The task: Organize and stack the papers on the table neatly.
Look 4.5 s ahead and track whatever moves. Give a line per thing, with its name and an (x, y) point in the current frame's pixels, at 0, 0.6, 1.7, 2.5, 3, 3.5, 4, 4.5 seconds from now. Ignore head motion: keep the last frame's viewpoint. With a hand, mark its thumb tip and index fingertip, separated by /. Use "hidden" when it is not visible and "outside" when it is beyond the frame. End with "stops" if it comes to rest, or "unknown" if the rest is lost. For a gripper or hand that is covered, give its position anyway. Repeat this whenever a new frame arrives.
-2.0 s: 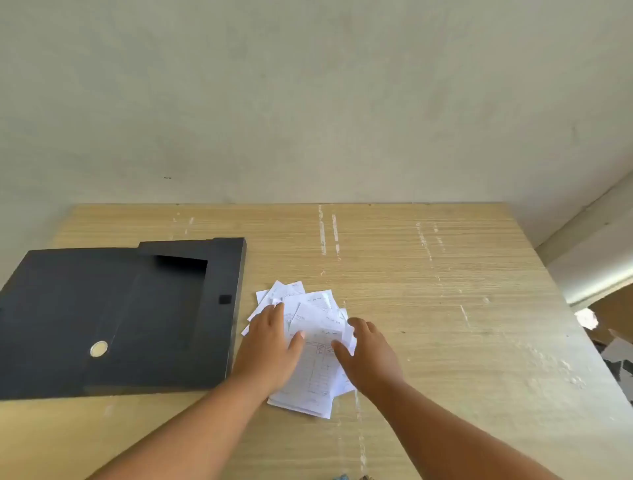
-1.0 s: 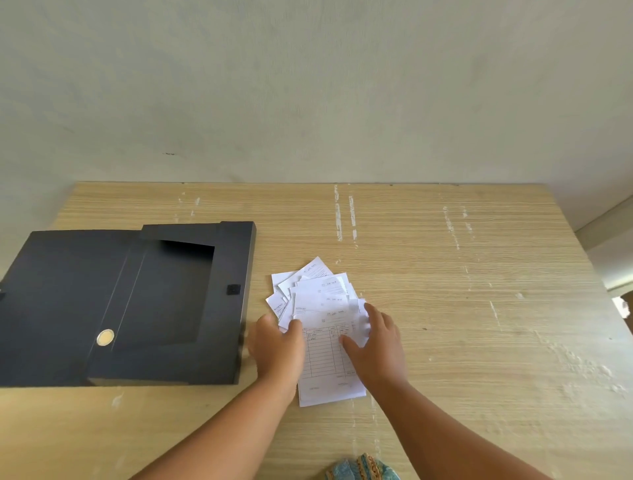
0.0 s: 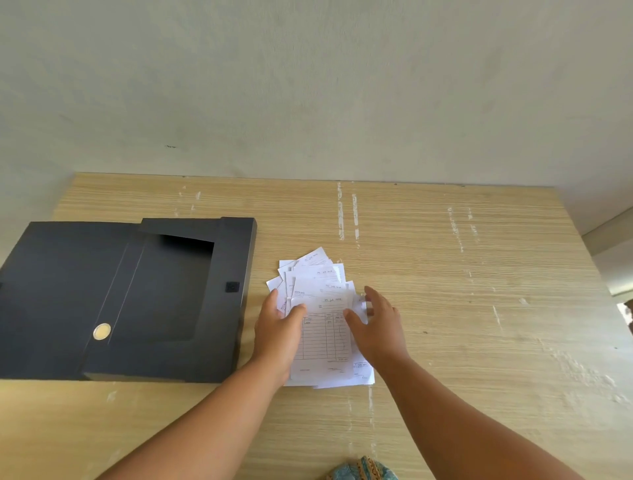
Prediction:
left hand: (301, 307)/(294, 289) (277, 283)/(286, 288) (272, 294)/(285, 300) (311, 303)/(303, 296) (312, 286)/(300, 271) (323, 318)/(298, 266) stops
right hand: (345, 309)/(367, 285) (344, 303)/(356, 291) (375, 315)/(375, 290) (360, 319)/(364, 329) (326, 298)/(350, 270) (335, 302)/(361, 275) (313, 312)/(347, 287) (337, 303)/(335, 311)

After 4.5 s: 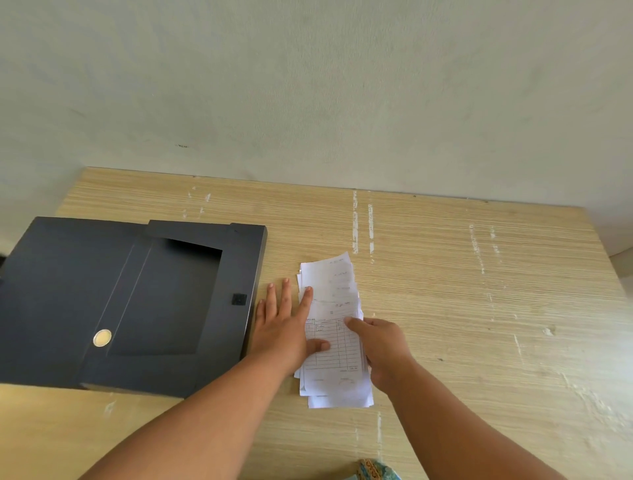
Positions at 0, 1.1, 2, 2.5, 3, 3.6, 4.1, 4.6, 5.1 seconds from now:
stack of white paper receipts: (333, 331) (348, 249) (343, 283) (344, 279) (347, 285) (346, 286) (345, 288) (342, 293) (342, 294)
left hand: (330, 339)/(306, 282) (320, 265)/(321, 255) (320, 295)/(320, 281) (339, 285)/(323, 272) (314, 237)/(325, 263) (317, 243)/(327, 263) (315, 239)/(320, 262) (318, 253)/(320, 285) (321, 289)/(325, 278)
right hand: (348, 323)/(345, 331) (369, 270)/(364, 273) (358, 295)/(361, 290) (359, 291)/(360, 280) (390, 246)/(357, 276) (392, 244)/(356, 264) (374, 252)/(363, 268) (373, 262)/(362, 283) (365, 296)/(362, 294)

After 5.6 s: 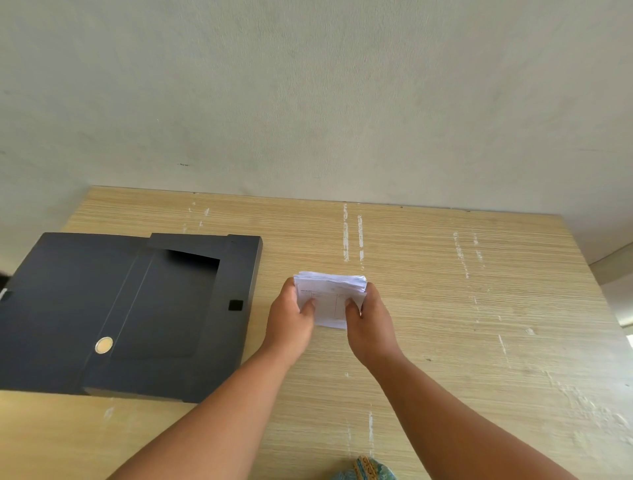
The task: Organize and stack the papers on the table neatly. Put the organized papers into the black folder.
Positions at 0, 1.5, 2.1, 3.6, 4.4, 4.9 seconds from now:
stack of white paper receipts: (330, 298) (331, 301) (334, 305) (259, 297) (170, 293) (200, 304)
left hand: (311, 297)/(311, 284) (319, 296)/(309, 291) (311, 309)/(311, 299) (222, 273)/(232, 281) (146, 301)/(148, 302) (199, 309)/(193, 309)
right hand: (355, 300)/(349, 296) (349, 303)/(354, 299) (360, 312)/(361, 301) (305, 299)/(303, 303) (214, 304)/(225, 298) (230, 301)/(254, 295)

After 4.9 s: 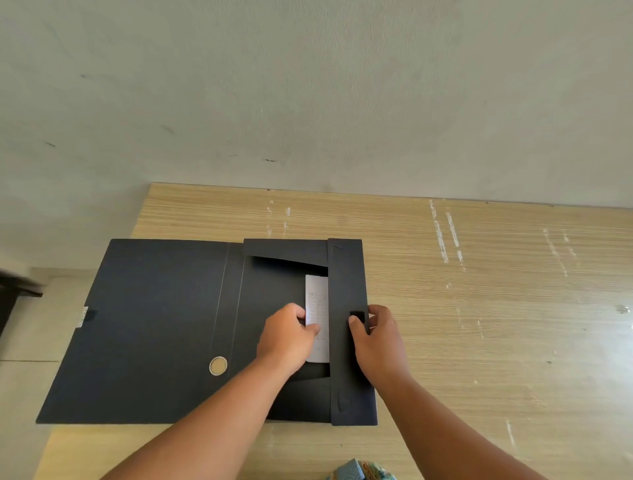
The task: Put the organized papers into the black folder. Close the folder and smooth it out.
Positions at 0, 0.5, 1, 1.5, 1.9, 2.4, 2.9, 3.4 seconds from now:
black box folder: (224, 331) (224, 331) (224, 331) (206, 327) (253, 329) (317, 324) (311, 326) (325, 323)
left hand: (313, 321)/(308, 322) (228, 307)/(227, 313) (100, 358)/(65, 379) outside/(20, 360) (124, 326)/(170, 345) (298, 340)/(282, 290) (303, 347)/(284, 305) (322, 343)/(300, 301)
right hand: (352, 313)/(367, 304) (306, 310)/(320, 285) (130, 385)/(153, 328) (31, 350)/(120, 316) (135, 256)/(187, 256) (362, 299)/(365, 297) (339, 323)/(371, 287) (372, 336)/(387, 299)

